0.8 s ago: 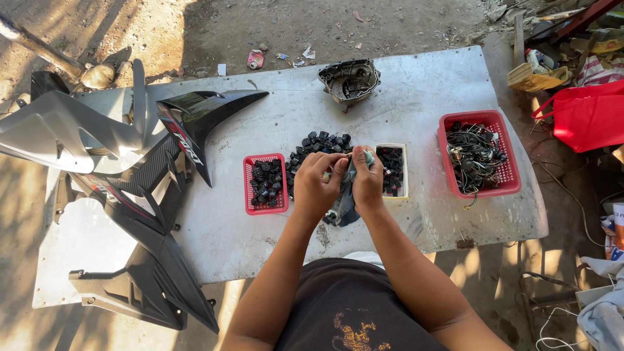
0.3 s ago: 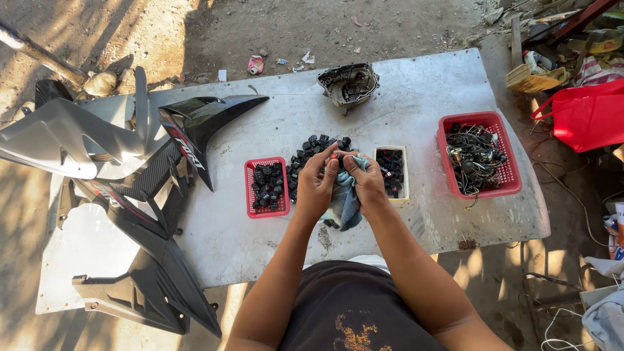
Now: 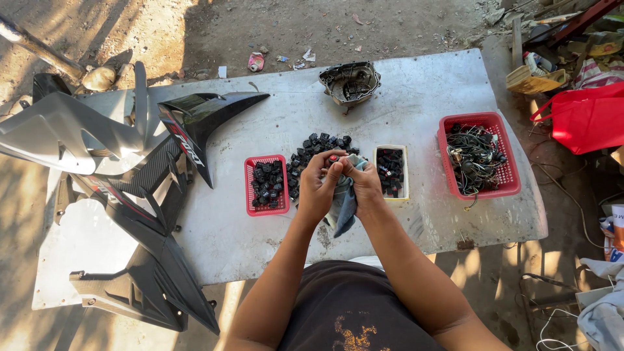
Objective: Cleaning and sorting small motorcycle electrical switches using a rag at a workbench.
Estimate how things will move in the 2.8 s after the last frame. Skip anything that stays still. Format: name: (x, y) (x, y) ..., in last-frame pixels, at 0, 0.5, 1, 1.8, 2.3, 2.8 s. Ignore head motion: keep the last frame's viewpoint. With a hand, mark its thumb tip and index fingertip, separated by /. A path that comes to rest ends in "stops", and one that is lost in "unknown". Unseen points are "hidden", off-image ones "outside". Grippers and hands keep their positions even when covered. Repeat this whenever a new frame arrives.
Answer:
blue-green rag: (344, 196) (360, 185) (344, 178) (346, 175) (349, 178) (356, 185)
left hand: (340, 164)/(345, 154) (348, 168)/(343, 162) (341, 168)/(341, 174) (338, 160)/(345, 152) (337, 161)/(347, 156) (348, 168)/(350, 163)
right hand: (341, 159)/(339, 163) (373, 146)/(365, 155) (343, 158)/(335, 142) (348, 152)/(335, 145) (351, 151)/(342, 146) (359, 158)/(356, 144)

